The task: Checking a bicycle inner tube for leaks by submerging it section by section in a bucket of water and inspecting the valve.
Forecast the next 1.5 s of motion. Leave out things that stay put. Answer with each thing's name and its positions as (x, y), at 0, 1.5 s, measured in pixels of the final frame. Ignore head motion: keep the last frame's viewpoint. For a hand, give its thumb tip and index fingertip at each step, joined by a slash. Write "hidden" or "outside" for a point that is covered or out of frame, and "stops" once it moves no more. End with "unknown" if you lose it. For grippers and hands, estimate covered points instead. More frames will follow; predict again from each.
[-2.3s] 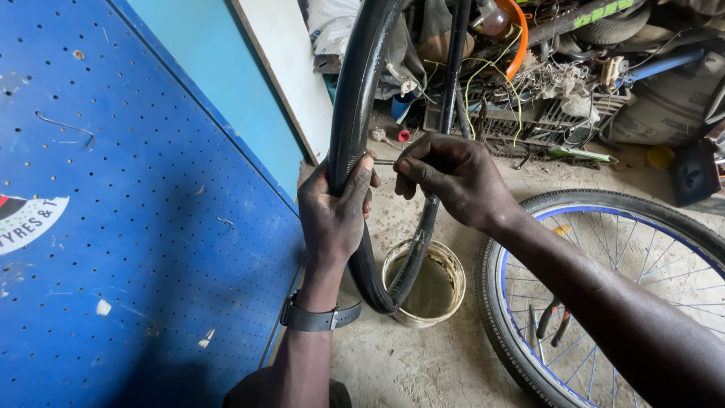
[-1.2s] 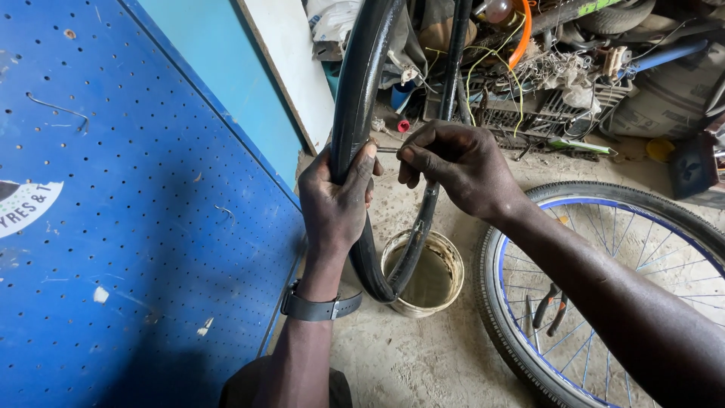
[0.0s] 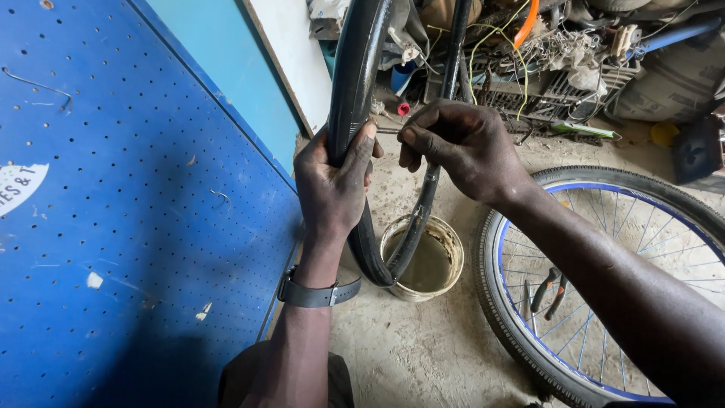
black bicycle inner tube: (349, 100) (500, 158)
left hand: (368, 128)/(373, 130) (476, 183)/(480, 178)

